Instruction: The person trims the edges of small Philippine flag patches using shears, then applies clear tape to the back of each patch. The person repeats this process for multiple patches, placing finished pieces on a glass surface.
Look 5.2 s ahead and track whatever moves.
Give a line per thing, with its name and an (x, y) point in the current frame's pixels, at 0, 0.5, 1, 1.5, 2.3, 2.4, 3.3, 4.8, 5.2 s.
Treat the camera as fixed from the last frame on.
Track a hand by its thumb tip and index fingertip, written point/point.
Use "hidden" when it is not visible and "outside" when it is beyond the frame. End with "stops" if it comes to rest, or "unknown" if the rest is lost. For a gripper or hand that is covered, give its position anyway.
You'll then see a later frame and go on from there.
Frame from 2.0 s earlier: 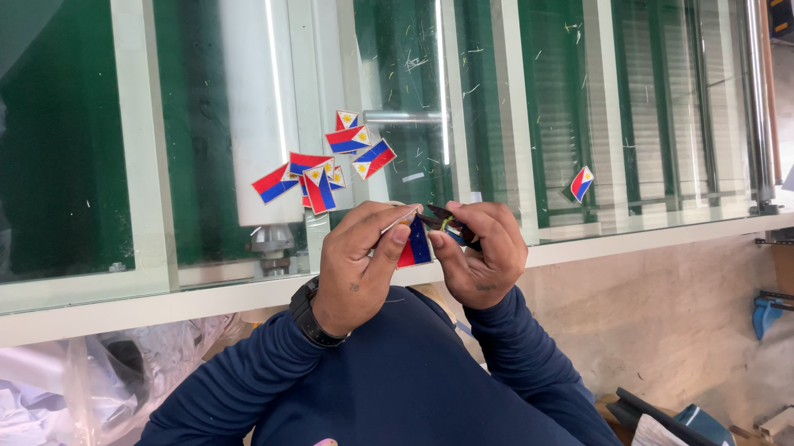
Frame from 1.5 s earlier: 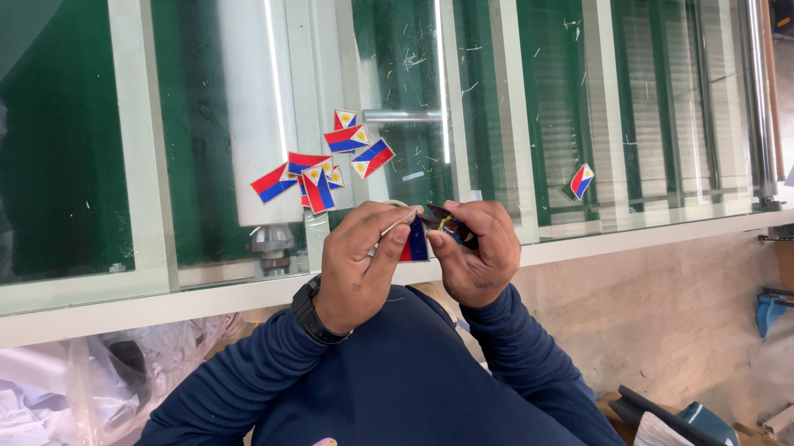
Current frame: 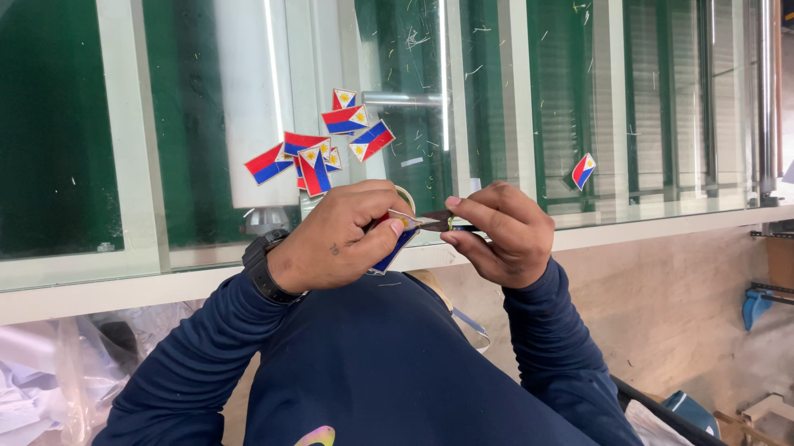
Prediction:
Philippine flag patch: (390, 244) (390, 250) (391, 252) (401, 243) (405, 241) (405, 240) (410, 236) (416, 234) (417, 228)
black thread snips: (449, 222) (444, 229) (448, 230) (453, 224) (455, 219) (455, 218) (457, 215) (452, 213) (463, 209)
left hand: (394, 223)/(405, 225) (397, 228)/(406, 233) (403, 226)/(410, 237) (401, 222)/(413, 214) (403, 221)/(419, 210) (403, 221)/(420, 208) (406, 220)/(420, 203) (411, 215)/(423, 211) (408, 208)/(424, 205)
right hand: (437, 236)/(453, 199) (440, 240)/(450, 209) (443, 238)/(453, 212) (439, 230)/(460, 203) (440, 224)/(463, 198) (438, 223)/(462, 197) (438, 219)/(459, 194) (441, 218)/(456, 198) (446, 210)/(462, 188)

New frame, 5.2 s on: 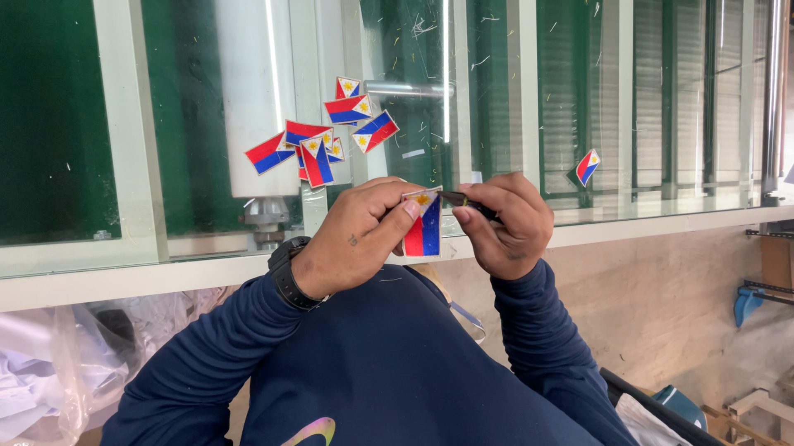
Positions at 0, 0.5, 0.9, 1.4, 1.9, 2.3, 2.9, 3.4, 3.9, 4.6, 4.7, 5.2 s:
Philippine flag patch: (421, 223) (416, 214) (417, 214) (420, 214) (418, 212) (419, 212) (419, 211) (416, 206) (424, 211) stops
black thread snips: (468, 204) (458, 202) (456, 203) (456, 203) (462, 213) (455, 204) (454, 202) (462, 221) (458, 198) stops
left hand: (412, 203)/(428, 200) (405, 191)/(422, 191) (407, 194)/(423, 186) (410, 195)/(424, 187) (406, 189)/(421, 188) (409, 192)/(423, 188) (409, 191)/(424, 185) (404, 181)/(425, 184) (413, 200)/(431, 185) stops
right hand: (451, 205)/(467, 183) (445, 205)/(465, 182) (444, 206)/(464, 184) (444, 205)/(464, 182) (443, 215)/(466, 191) (442, 208)/(463, 184) (443, 204)/(462, 182) (442, 223)/(467, 200) (447, 202)/(467, 179) stops

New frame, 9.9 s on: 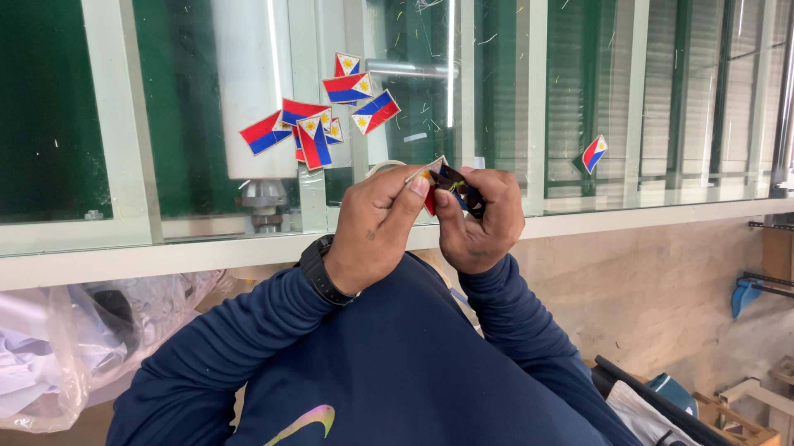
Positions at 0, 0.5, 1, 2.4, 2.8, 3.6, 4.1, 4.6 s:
Philippine flag patch: (429, 188) (430, 189) (426, 187) (418, 232) (418, 234) (422, 235) (414, 218) (413, 222)
black thread snips: (458, 188) (459, 189) (452, 186) (480, 199) (478, 201) (481, 206) (478, 195) (472, 192)
left hand: (422, 180)/(440, 166) (422, 182)/(441, 176) (420, 179)/(437, 170) (427, 196)/(431, 192) (428, 192)/(432, 207) (430, 185)/(443, 207) (426, 193)/(442, 187) (430, 213)/(442, 206)
right hand: (440, 184)/(467, 174) (442, 186)/(467, 174) (436, 187)/(461, 170) (467, 215)/(485, 177) (467, 218)/(480, 180) (471, 215)/(485, 184) (469, 204)/(485, 176) (465, 202)/(479, 173)

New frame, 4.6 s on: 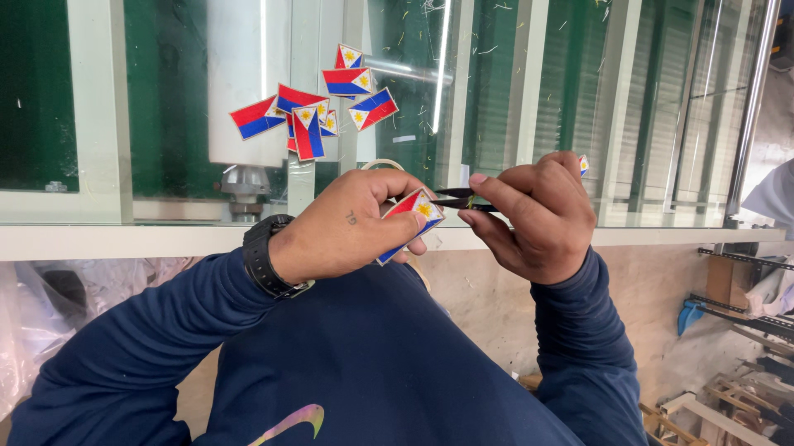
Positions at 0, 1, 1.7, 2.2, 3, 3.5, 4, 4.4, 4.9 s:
Philippine flag patch: (407, 224) (411, 219) (416, 215) (417, 213) (416, 213) (418, 214) (418, 214) (417, 209) (416, 208)
left hand: (425, 217)/(436, 211) (415, 223)/(439, 217) (419, 228)/(434, 207) (421, 227)/(438, 208) (422, 227)/(436, 208) (423, 231)/(437, 207) (424, 233)/(447, 206) (430, 235)/(453, 188) (427, 231)/(448, 177)
right hand: (460, 209)/(478, 181) (475, 214)/(475, 197) (453, 215)/(451, 174) (448, 220)/(453, 171) (450, 217)/(454, 170) (449, 215)/(456, 171) (453, 221)/(458, 183) (451, 219)/(456, 167) (444, 220)/(453, 158)

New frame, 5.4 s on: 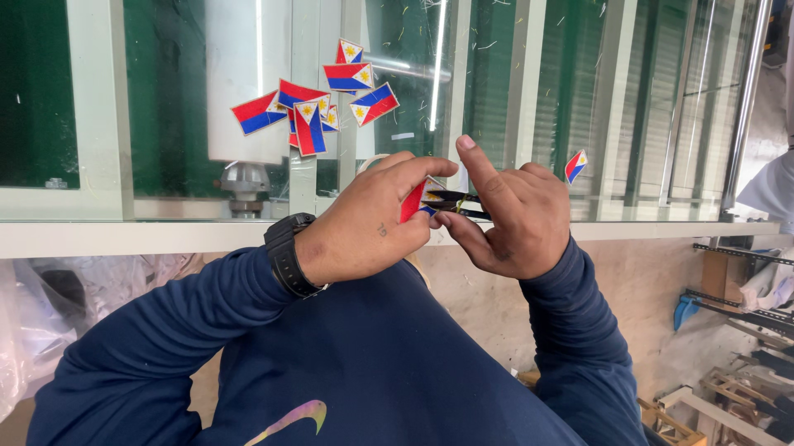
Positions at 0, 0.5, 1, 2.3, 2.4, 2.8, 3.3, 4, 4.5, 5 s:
Philippine flag patch: (417, 202) (426, 208) (421, 196) (412, 171) (406, 170) (400, 183) (408, 173) (419, 183) (407, 186) (411, 194)
black thread snips: (458, 203) (482, 216) (465, 204) (525, 172) (513, 194) (446, 170) (453, 166) (503, 174) (478, 176) (442, 230)
left hand: (423, 220)/(451, 166) (430, 220)/(459, 171) (428, 217)/(452, 149) (412, 185)/(405, 114) (406, 183)/(399, 111) (400, 190)/(397, 136) (387, 179)/(393, 175) (406, 183)/(411, 181) (391, 183)/(398, 184) (401, 194)/(407, 191)
right hand: (438, 216)/(464, 138) (458, 227)/(483, 148) (444, 220)/(474, 197) (532, 185)/(505, 192) (508, 196)/(487, 208) (421, 174)/(424, 157) (424, 162)/(426, 161) (476, 171)/(471, 146) (453, 177)/(440, 168) (410, 199)/(425, 184)

